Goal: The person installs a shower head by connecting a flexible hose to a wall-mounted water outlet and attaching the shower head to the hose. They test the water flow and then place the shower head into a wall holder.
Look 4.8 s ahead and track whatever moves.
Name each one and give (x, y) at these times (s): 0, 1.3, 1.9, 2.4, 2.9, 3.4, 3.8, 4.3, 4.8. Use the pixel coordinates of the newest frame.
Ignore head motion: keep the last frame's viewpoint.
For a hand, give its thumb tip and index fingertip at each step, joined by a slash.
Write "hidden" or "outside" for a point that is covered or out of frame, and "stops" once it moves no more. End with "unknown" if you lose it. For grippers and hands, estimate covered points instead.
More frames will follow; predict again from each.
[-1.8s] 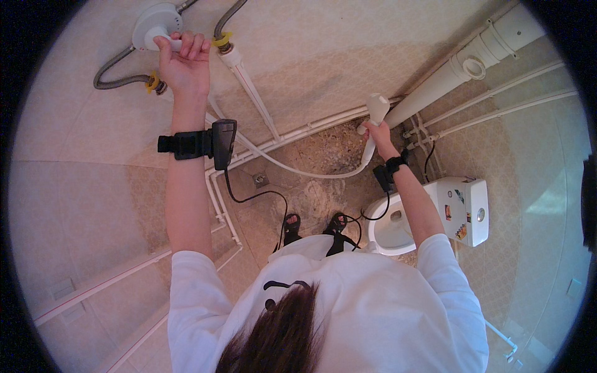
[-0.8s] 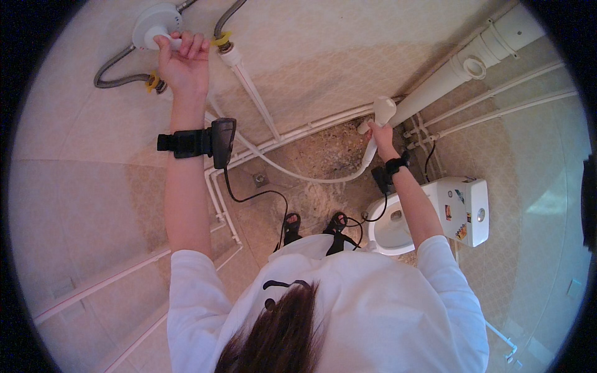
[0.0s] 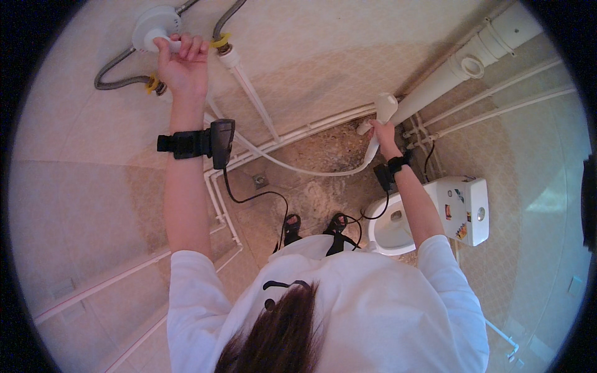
white handheld shower head with hose: (384, 115) (369, 111) (379, 112) (385, 125) (388, 125) (387, 123) (362, 126) (381, 131) (391, 132)
right hand: (369, 121)/(371, 124) (360, 120)/(363, 122) (368, 117)/(371, 120) (374, 131)/(376, 135) (376, 131)/(378, 134) (375, 130)/(377, 134) (353, 137)/(356, 137) (368, 136)/(369, 139) (377, 135)/(378, 138)

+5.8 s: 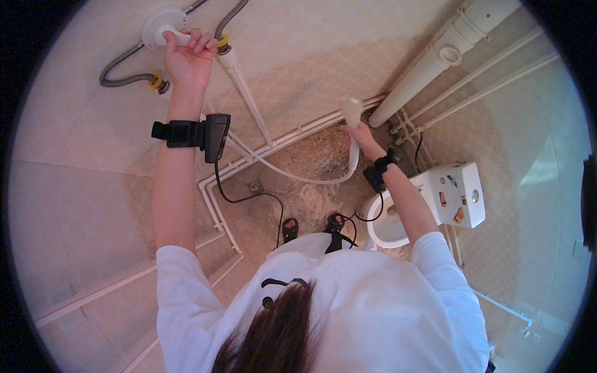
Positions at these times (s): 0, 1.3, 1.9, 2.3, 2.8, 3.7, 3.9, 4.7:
white handheld shower head with hose: (353, 118) (372, 116) (361, 116) (362, 100) (360, 99) (379, 94) (378, 95) (361, 106)
left hand: (164, 32)/(185, 34) (166, 32)/(188, 33) (167, 33)/(187, 34) (167, 32)/(186, 34) (168, 31)/(188, 33) (172, 35)/(192, 36) (174, 34)/(192, 31) (190, 36)/(190, 40)
right hand: (344, 126)/(346, 130) (359, 121)/(360, 125) (352, 123)/(354, 127) (353, 108)/(357, 113) (353, 106)/(357, 109) (369, 104)/(372, 108) (368, 107)/(374, 112) (349, 127)/(354, 112)

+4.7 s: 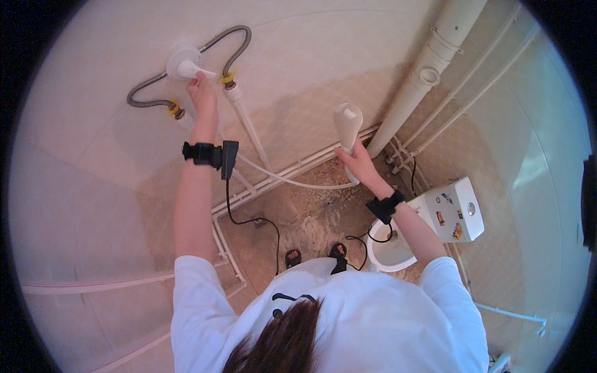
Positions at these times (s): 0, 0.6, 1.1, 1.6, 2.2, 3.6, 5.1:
white handheld shower head with hose: (348, 132) (324, 126) (348, 138) (347, 138) (339, 141) (372, 131) (391, 168)
left hand: (204, 71)/(203, 75) (320, 161)/(318, 162) (337, 161)/(341, 176) (340, 160)/(351, 177) (322, 157)/(338, 176) (363, 145)/(362, 161) (380, 189)/(376, 193)
right hand: (339, 151)/(343, 138) (326, 143)/(325, 138) (373, 116)/(361, 121) (356, 114)/(365, 109) (341, 125)/(360, 105) (413, 189)/(418, 182) (424, 157)/(410, 151)

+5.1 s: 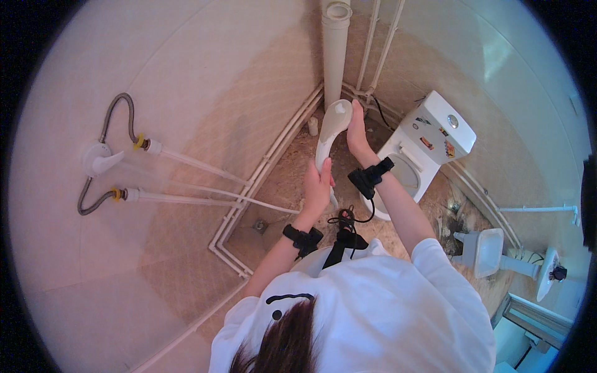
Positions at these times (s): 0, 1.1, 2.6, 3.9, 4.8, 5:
white handheld shower head with hose: (330, 131) (316, 123) (262, 131) (279, 75) (311, 84) (321, 71)
left hand: (328, 159)/(329, 164) (315, 147)/(319, 154) (270, 145)/(267, 155) (281, 89)/(273, 95) (310, 110)/(300, 104) (294, 137)/(287, 130)
right hand: (360, 100)/(342, 103) (348, 95)/(330, 100) (342, 140)/(335, 146) (370, 146)/(364, 149) (308, 95)/(308, 98) (317, 82)/(318, 85)

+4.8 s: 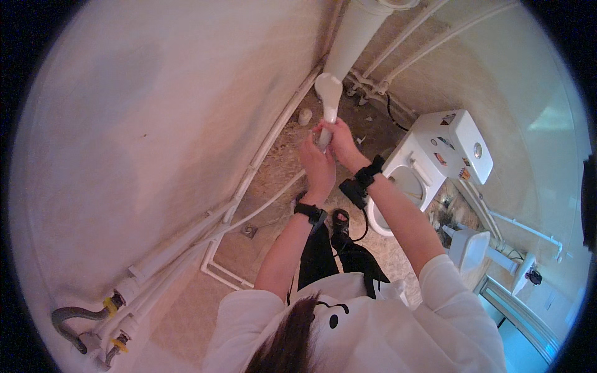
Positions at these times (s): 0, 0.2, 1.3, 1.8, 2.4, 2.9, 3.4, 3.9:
white handheld shower head with hose: (330, 103) (346, 82) (353, 98) (362, 112) (369, 119) (374, 120) (373, 117) (382, 135)
left hand: (327, 146)/(313, 135) (302, 177)/(291, 166) (298, 76)/(316, 73) (334, 74)/(364, 79) (344, 85)/(361, 88) (357, 88)/(370, 91) (340, 86)/(363, 87) (360, 105)/(369, 90)
right hand: (324, 121)/(323, 122) (338, 100)/(339, 103) (350, 125)/(352, 132) (358, 141)/(360, 145) (366, 146)/(368, 152) (369, 151)/(369, 155) (366, 150)/(371, 152) (370, 164)/(376, 165)

